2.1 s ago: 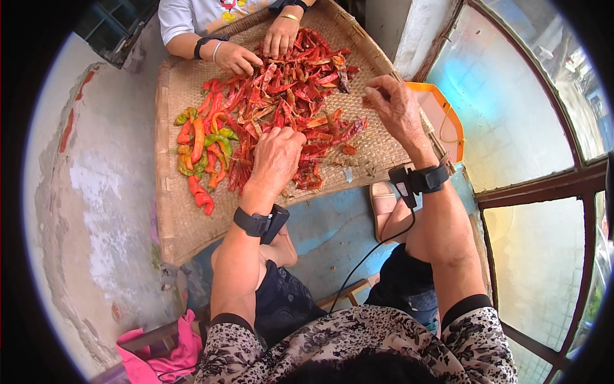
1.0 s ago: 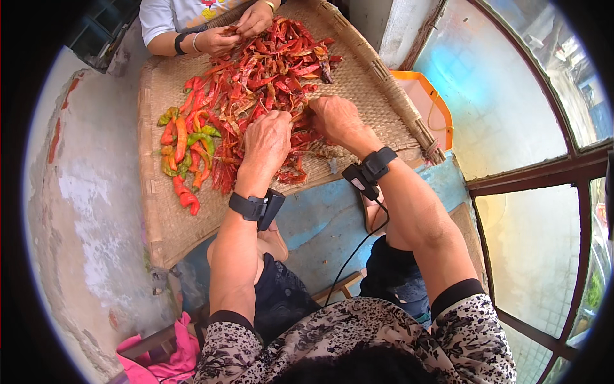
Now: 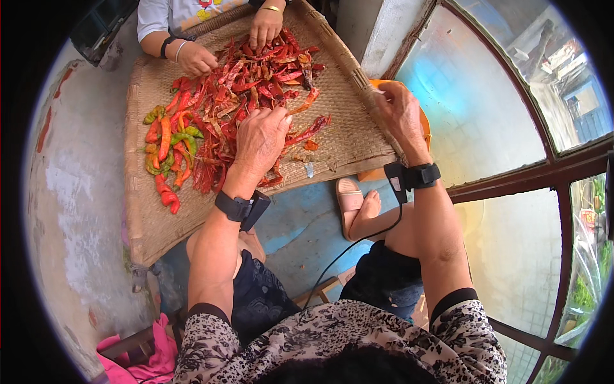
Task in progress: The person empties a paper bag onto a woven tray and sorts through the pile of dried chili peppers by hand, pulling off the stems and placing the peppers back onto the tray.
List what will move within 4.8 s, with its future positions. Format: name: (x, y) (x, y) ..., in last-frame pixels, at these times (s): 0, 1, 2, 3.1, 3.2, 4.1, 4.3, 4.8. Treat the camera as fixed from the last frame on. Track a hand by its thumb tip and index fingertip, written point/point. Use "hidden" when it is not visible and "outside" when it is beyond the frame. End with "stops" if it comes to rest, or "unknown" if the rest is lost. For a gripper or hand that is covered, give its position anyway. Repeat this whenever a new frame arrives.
long crimson dried chili: (312, 130) (316, 100) hidden hidden hidden hidden hidden hidden
orange dried chili: hidden hidden hidden hidden hidden (254, 126) (254, 126) (319, 96)
left hand: (288, 114)/(281, 117) (299, 117)/(295, 111) (275, 113)/(270, 109) (246, 95)/(247, 96) (244, 92)/(247, 93) (235, 109)/(235, 105) (242, 109)/(241, 103) (254, 105)/(256, 99)
right hand: (376, 92)/(380, 87) (299, 106)/(307, 120) (301, 86)/(302, 95) (373, 68)/(368, 72) (384, 71)/(379, 73) (397, 74)/(384, 74) (359, 69)/(347, 73) (266, 137)/(270, 133)

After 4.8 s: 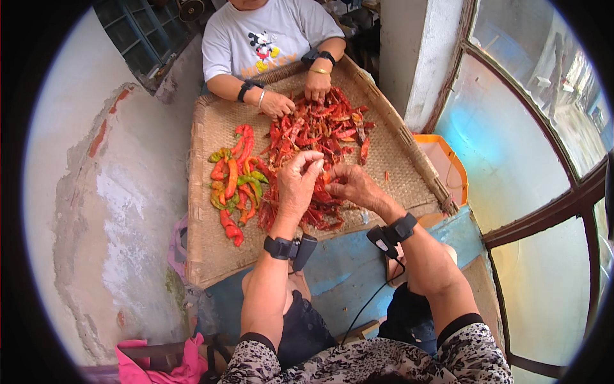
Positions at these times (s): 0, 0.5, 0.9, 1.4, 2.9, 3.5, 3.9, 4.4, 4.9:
flat orange-red dried chili: hidden hidden hidden hidden (339, 159) (345, 139) (357, 179) (330, 149) (318, 149)
orange dried chili: (373, 153) (423, 132) hidden hidden hidden hidden hidden hidden hidden
left hand: (320, 159)/(320, 154) (314, 150)/(316, 143) (334, 144)/(336, 137) (342, 189)/(344, 177) (333, 152)/(332, 143) (340, 151)/(340, 152) (344, 178)/(343, 174) (322, 160)/(319, 158) (308, 161)/(306, 159)
right hand: (327, 187)/(330, 184) (427, 124)/(420, 128) (333, 182)/(343, 191) (436, 124)/(425, 124) (334, 173)/(340, 171) (390, 136)/(389, 145) (395, 136)/(393, 140) (349, 161)/(359, 148) (389, 125)/(391, 124)

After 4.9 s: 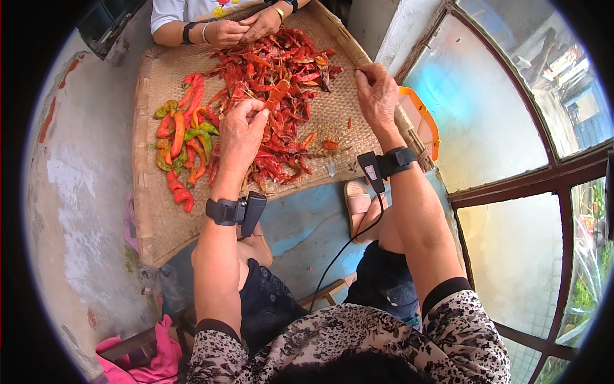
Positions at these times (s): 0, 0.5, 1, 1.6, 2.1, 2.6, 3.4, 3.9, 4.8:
flat orange-red dried chili: (277, 94) (284, 92) (272, 89) (290, 99) (290, 94) (323, 107) hidden hidden hidden
dark maroon dried chili: hidden hidden hidden hidden hidden hidden hidden (254, 98) (267, 102)
left hand: (265, 107)/(262, 106) (270, 105)/(267, 105) (257, 105)/(254, 105) (282, 113)/(282, 114) (282, 108)/(284, 109) (305, 116)/(302, 123) (270, 119)/(264, 110) (263, 99)/(254, 98) (272, 104)/(265, 99)
right hand: (361, 71)/(363, 69) (322, 95)/(330, 94) (325, 111)/(324, 105) (351, 105)/(353, 103) (358, 78)/(353, 88) (311, 111)/(311, 118) (318, 130)/(314, 123) (316, 143)/(317, 137) (326, 132)/(320, 125)

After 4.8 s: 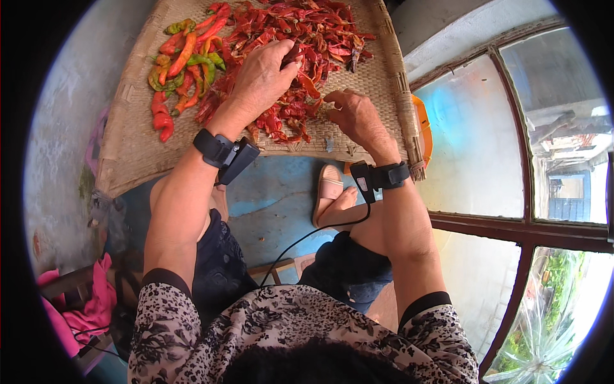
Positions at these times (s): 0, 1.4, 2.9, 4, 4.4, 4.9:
dark maroon dried chili: (292, 54) (288, 43) (290, 51) (280, 39) (269, 39) (271, 46)
left hand: (297, 58)/(291, 50) (294, 46)/(283, 37) (296, 53)/(287, 43) (290, 42)/(279, 34) (279, 40)/(270, 31) (281, 47)/(270, 41)
right hand: (335, 107)/(331, 98) (302, 110)/(295, 95) (308, 110)/(310, 94) (324, 116)/(327, 97) (303, 116)/(299, 108) (414, 78)/(407, 80)

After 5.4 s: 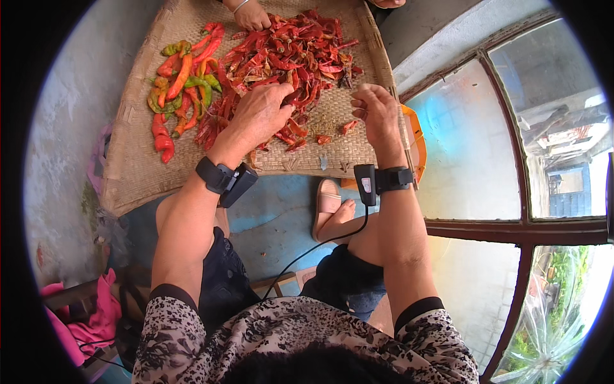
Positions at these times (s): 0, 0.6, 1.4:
left hand: (293, 101)/(289, 89) (274, 128)/(277, 124) (295, 107)/(295, 97)
right hand: (367, 86)/(364, 85) (292, 90)/(304, 69) (355, 95)/(359, 90)

